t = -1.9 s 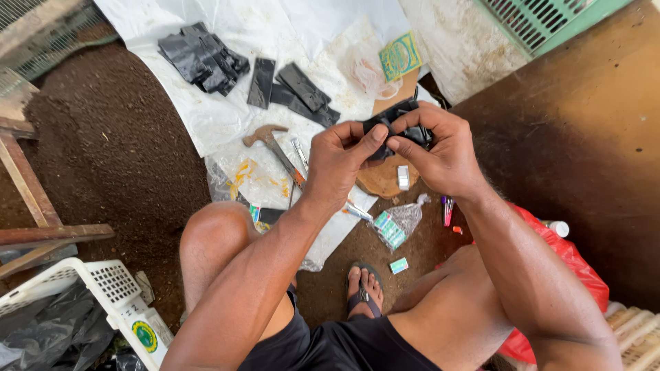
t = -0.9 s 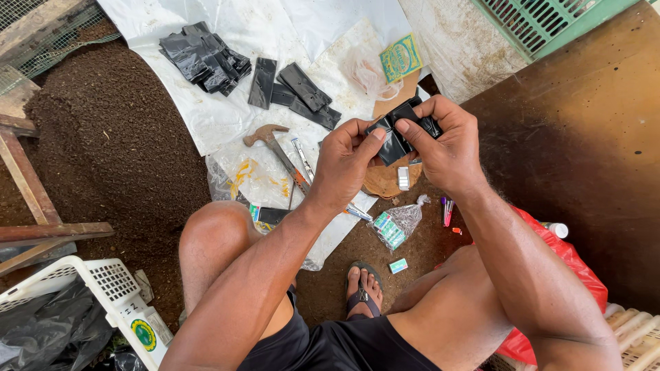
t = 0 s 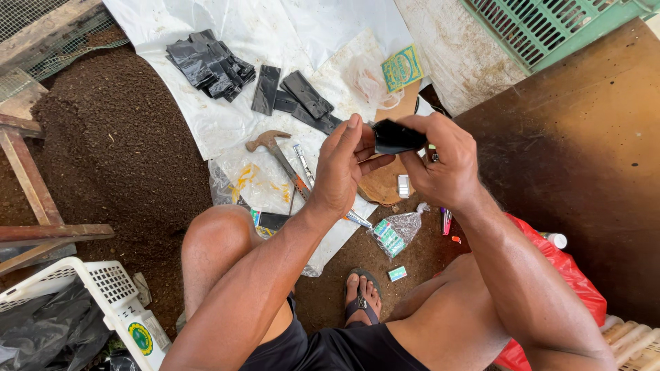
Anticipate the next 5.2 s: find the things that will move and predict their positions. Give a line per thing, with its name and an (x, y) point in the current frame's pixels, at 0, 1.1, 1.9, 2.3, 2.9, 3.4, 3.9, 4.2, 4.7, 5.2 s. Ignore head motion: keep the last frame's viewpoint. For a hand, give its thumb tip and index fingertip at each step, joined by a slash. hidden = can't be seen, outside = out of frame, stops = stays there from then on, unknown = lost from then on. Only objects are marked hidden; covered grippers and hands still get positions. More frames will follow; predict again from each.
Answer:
stack of black plastic seedling bags: (398, 136) (369, 121) (358, 112) (391, 148) (370, 124) (373, 130) (366, 116) (366, 119) stops
metal stapler with green tips: (431, 155) (409, 174) (410, 167) (425, 162) (471, 119) (439, 146) (446, 140) (445, 142) (436, 149) (434, 147)
left hand: (352, 120)/(375, 134) (365, 126)/(372, 105) (368, 120)/(374, 99) (419, 191)/(405, 173) (380, 137)/(393, 123) (371, 133)/(379, 105) (369, 132)/(382, 109) (367, 135)/(381, 113) (367, 135)/(381, 111) (363, 132)/(377, 106)
right hand: (400, 147)/(402, 123) (392, 138)/(390, 137) (410, 122)/(396, 126) (493, 82)/(426, 106) (434, 118)/(439, 103) (399, 148)/(405, 143) (407, 144)/(410, 129) (404, 143)/(410, 140) stops

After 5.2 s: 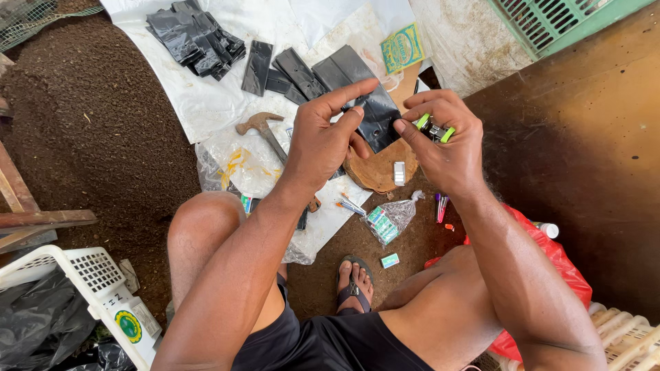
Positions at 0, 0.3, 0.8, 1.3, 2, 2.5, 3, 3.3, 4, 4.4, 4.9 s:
stack of black plastic seedling bags: (360, 99) (361, 95) (337, 70) (340, 74) (353, 85) (354, 86) (356, 82) (354, 83) (358, 86) (351, 79) (358, 83)
metal stapler with green tips: (434, 130) (440, 132) (402, 143) (396, 146) (395, 147) (394, 145) (396, 143) (412, 136) (411, 136) (399, 143) (393, 148)
left hand: (360, 111)/(376, 84) (374, 115)/(375, 79) (358, 105)/(351, 54) (357, 113)/(354, 55) (369, 128)/(371, 66) (368, 129)/(372, 68) (368, 133)/(370, 65) (366, 134)/(368, 67) (371, 132)/(374, 69) (362, 110)/(364, 60) (368, 115)/(369, 64)
right hand: (400, 125)/(408, 120) (406, 127)/(414, 123) (405, 141)/(381, 118) (412, 123)/(380, 119) (403, 125)/(382, 126) (400, 126)/(384, 125) (401, 124)/(384, 120) (422, 115)/(399, 114) (415, 114)/(401, 117) (412, 125)/(385, 122) (397, 133)/(381, 130)

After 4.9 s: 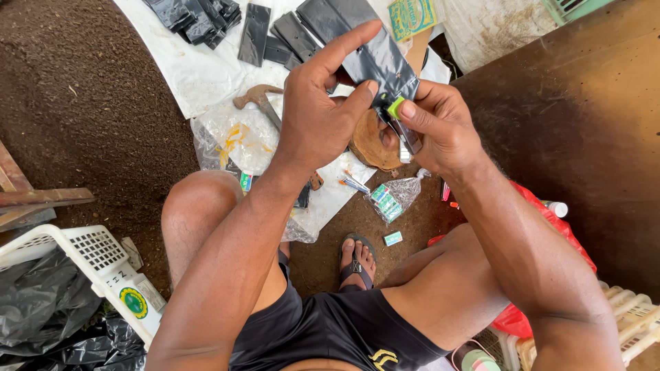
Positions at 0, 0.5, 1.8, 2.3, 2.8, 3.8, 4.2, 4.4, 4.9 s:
stack of black plastic seedling bags: (363, 49) (367, 62) (365, 59) (343, 43) (349, 39) (358, 50) (355, 49) (356, 49) (352, 45)
metal stapler with green tips: (400, 124) (435, 112) (448, 101) (419, 108) (396, 126) (392, 123) (408, 116) (407, 116) (404, 123)
left hand: (373, 86)/(375, 25) (361, 101)/(379, 41) (357, 64)/(373, 46) (367, 76)/(349, 12) (369, 79)/(354, 13) (378, 89)/(368, 24) (374, 89)/(364, 22) (377, 89)/(367, 22) (373, 82)/(357, 14)
right hand: (405, 107)/(386, 104) (400, 124)/(384, 97) (407, 91)/(414, 94) (429, 96)/(404, 90) (409, 105)/(384, 99) (398, 105)/(383, 102) (418, 93)/(396, 92) (417, 94)/(396, 93) (415, 101)/(389, 98)

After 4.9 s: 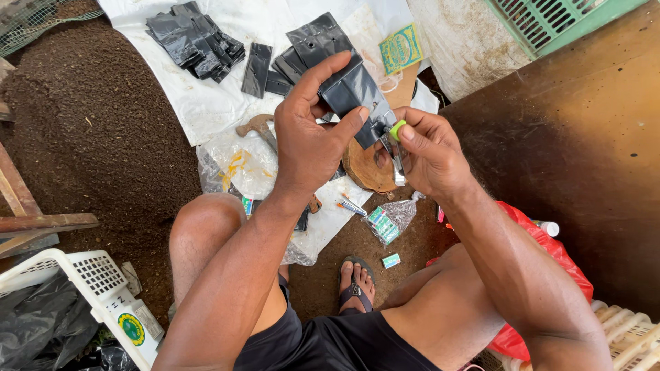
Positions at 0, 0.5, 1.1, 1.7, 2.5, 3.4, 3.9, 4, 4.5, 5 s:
stack of black plastic seedling bags: (346, 80) (349, 80) (350, 82) (354, 91) (355, 93) (348, 84) stops
metal stapler with green tips: (396, 147) (382, 153) (384, 153) (422, 127) (443, 123) (387, 150) (388, 148) (388, 148) (389, 144) (401, 139)
left hand: (366, 111)/(350, 55) (368, 112)/(356, 59) (365, 111)/(352, 61) (348, 94)/(347, 88) (369, 115)/(360, 73) (365, 115)/(351, 60) stops
right hand: (404, 128)/(382, 125) (388, 138)/(372, 131) (386, 139)/(372, 132) (380, 140)/(395, 129) (406, 118)/(407, 125) (397, 131)/(377, 127) (397, 128)/(380, 127) (396, 128)/(381, 126) (396, 127)/(382, 127) (411, 119)/(392, 117)

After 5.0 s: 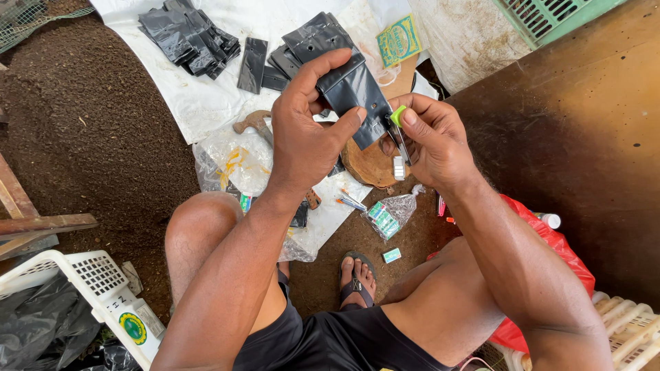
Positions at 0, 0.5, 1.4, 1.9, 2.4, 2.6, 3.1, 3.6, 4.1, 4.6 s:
stack of black plastic seedling bags: (343, 78) (340, 77) (342, 74) (351, 96) (348, 97) (353, 85) (326, 71) (341, 76) (339, 79) (342, 83)
metal stapler with green tips: (398, 133) (394, 134) (375, 145) (424, 110) (425, 120) (432, 117) (403, 127) (388, 142) stops
left hand: (363, 112)/(349, 55) (361, 110)/(342, 53) (362, 106)/(343, 54) (347, 93)/(358, 79) (332, 88)/(353, 68) (355, 96)/(357, 72) (353, 97)/(329, 47) (365, 106)/(346, 54) (365, 108)/(347, 59) (365, 110)/(350, 61)
right hand: (408, 113)/(388, 110) (407, 115)/(381, 112) (381, 127)/(367, 122) (381, 125)/(392, 103) (387, 120)/(393, 113) (398, 103)/(404, 111) (418, 107)/(390, 104) (393, 121)/(375, 118) (391, 120)/(376, 118) (382, 123)/(375, 124)

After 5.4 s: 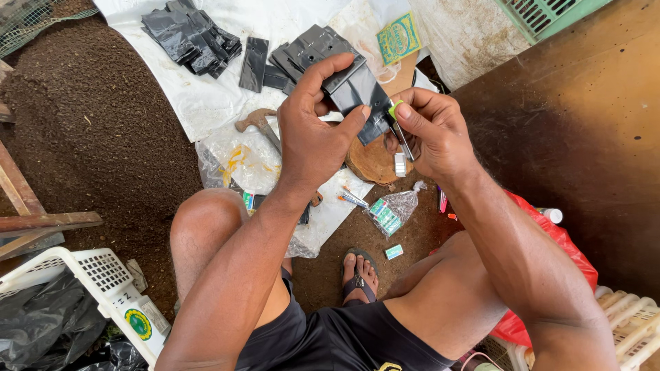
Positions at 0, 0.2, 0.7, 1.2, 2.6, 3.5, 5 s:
stack of black plastic seedling bags: (342, 80) (342, 78) (341, 73) (344, 75) (349, 90) (334, 70) (342, 80)
metal stapler with green tips: (399, 129) (398, 127) (380, 143) (379, 142) (433, 115) (391, 133) (404, 129)
left hand: (366, 109)/(350, 58) (365, 110)/(349, 58) (363, 101)/(344, 54) (364, 102)/(346, 54) (342, 90)/(360, 73) (357, 96)/(338, 44) (363, 103)/(349, 53)
right hand: (401, 107)/(388, 108) (404, 108)/(386, 107) (383, 126)/(367, 120) (378, 123)/(368, 120) (399, 107)/(404, 114) (399, 116)/(373, 115) (408, 107)/(389, 110)

